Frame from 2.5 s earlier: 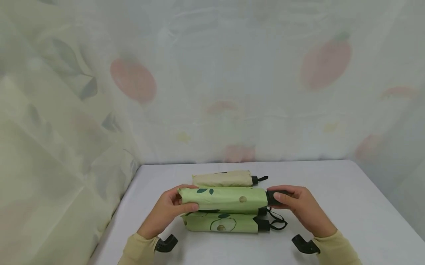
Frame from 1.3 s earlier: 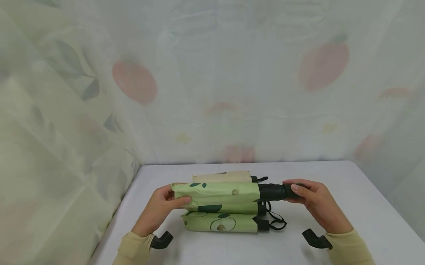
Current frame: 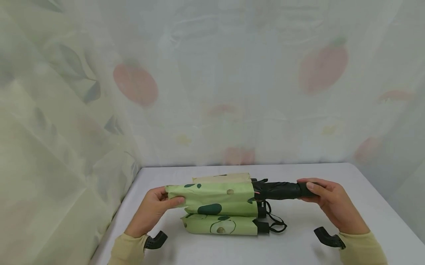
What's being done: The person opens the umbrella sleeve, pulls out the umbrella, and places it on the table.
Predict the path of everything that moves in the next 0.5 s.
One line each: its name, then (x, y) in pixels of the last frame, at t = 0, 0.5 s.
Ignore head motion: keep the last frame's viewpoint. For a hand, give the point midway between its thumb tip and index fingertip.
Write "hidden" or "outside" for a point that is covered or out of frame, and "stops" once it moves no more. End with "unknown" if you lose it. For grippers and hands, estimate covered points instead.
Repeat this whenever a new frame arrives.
right hand: (299, 184) (310, 184)

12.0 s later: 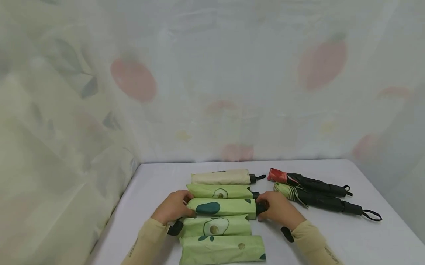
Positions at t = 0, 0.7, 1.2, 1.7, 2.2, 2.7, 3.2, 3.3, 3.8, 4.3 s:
green umbrella sleeve with dark avocado print: (222, 208) (218, 200) (220, 195) (218, 186) (219, 186) (221, 186) (220, 184) (219, 184) (216, 182) hidden
black and green folded umbrella: (261, 207) (262, 197) (264, 189) (267, 185) (268, 184) (270, 185) (271, 184) (271, 184) (272, 183) hidden
left hand: (190, 209) (183, 197) (187, 192) (187, 187) (188, 185) (189, 186) (188, 185) stops
right hand: (253, 213) (252, 199) (256, 187) (258, 182) (259, 182) (260, 181) (266, 179) (267, 179) (271, 177) unknown

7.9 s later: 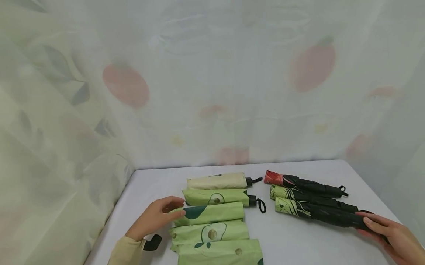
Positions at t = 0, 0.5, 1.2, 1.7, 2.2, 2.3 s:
left hand: (179, 207) (173, 202) (178, 196) (181, 199) (182, 202) unknown
right hand: (356, 214) (356, 222) (280, 185) (246, 199) (245, 198) unknown

